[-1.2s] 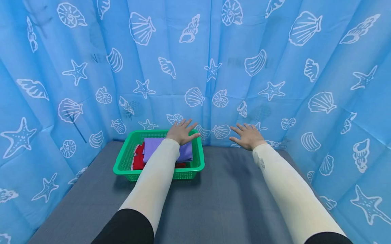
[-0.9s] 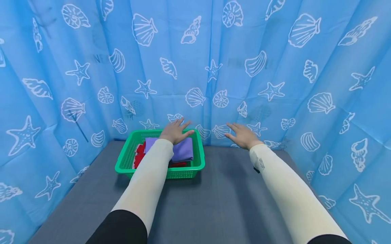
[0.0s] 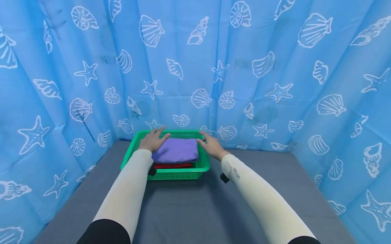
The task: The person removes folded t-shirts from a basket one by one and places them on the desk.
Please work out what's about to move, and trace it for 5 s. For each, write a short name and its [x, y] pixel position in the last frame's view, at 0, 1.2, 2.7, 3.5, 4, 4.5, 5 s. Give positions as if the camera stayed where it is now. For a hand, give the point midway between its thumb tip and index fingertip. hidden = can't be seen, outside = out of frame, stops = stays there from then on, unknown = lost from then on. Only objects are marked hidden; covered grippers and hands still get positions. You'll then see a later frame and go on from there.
folded purple t-shirt: [175, 150] [173, 150] [173, 143] [191, 140] [203, 140] [212, 139] [219, 139]
left hand: [171, 131] [161, 144] [164, 140] [181, 137] [192, 137] [200, 137] [207, 137]
right hand: [202, 135] [193, 146] [194, 140] [212, 137] [224, 137] [233, 138] [240, 138]

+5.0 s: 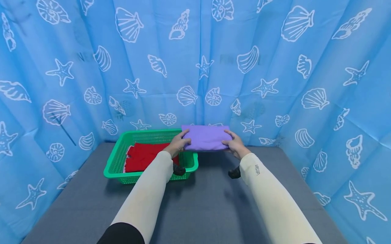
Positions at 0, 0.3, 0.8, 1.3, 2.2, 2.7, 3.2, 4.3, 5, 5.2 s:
folded purple t-shirt: [206, 138] [209, 137] [215, 137] [224, 139] [231, 151] [233, 154] stops
left hand: [194, 136] [196, 136] [202, 135] [209, 138] [217, 151] [218, 156] [221, 159] [228, 159] [193, 159] [181, 156]
right hand: [228, 136] [231, 136] [237, 135] [245, 138] [252, 150] [254, 153] [258, 154] [243, 143] [233, 151] [225, 153]

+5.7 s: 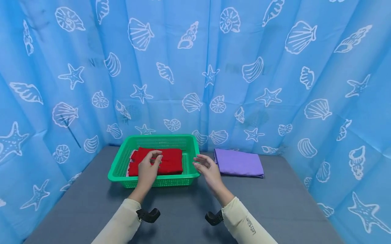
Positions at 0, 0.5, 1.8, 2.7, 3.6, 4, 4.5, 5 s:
folded red t-shirt: [156, 162] [156, 162] [157, 161] [158, 161] [158, 161] [158, 160] [158, 157] [159, 152]
left hand: [166, 155] [149, 151] [143, 155] [147, 155] [147, 156] [146, 155] [144, 152] [144, 147]
right hand: [201, 159] [186, 155] [183, 155] [180, 156] [178, 158] [179, 157] [179, 154] [181, 149]

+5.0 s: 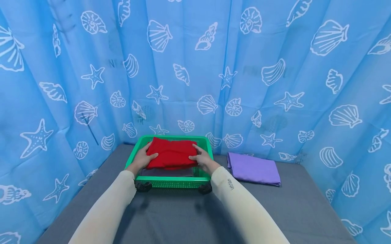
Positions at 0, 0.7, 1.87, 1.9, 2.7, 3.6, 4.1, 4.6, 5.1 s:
folded red t-shirt: [172, 153] [176, 154] [193, 164] [193, 164] [205, 173] [225, 179] [239, 184] [254, 189] [266, 193]
left hand: [158, 147] [163, 148] [179, 158] [179, 158] [189, 167] [207, 173] [221, 178] [237, 183] [248, 187]
right hand: [194, 151] [199, 149] [220, 162] [220, 162] [233, 171] [253, 177] [266, 181] [281, 185] [293, 188]

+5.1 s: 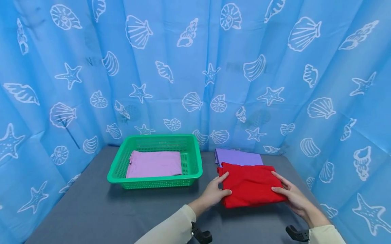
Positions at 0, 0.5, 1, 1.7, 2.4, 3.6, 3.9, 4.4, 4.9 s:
folded red t-shirt: [251, 186] [261, 188] [268, 190] [279, 194] [286, 196] [291, 195] stops
left hand: [234, 181] [243, 184] [251, 187] [261, 191] [270, 193] [268, 191] [259, 185] [223, 169] [181, 156]
right hand: [276, 179] [284, 182] [293, 184] [304, 189] [313, 191] [322, 191] [310, 182] [278, 171] [232, 156]

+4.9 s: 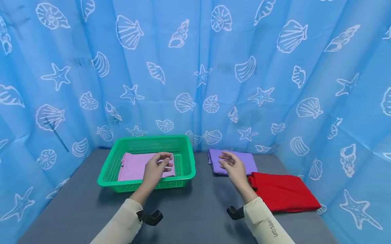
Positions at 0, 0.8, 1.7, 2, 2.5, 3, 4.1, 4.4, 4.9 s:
left hand: [174, 157] [138, 152] [137, 159] [140, 163] [142, 166] [140, 166] [141, 166] [139, 164] [138, 158]
right hand: [225, 156] [177, 155] [174, 161] [174, 161] [173, 164] [173, 166] [172, 164] [172, 162] [173, 154]

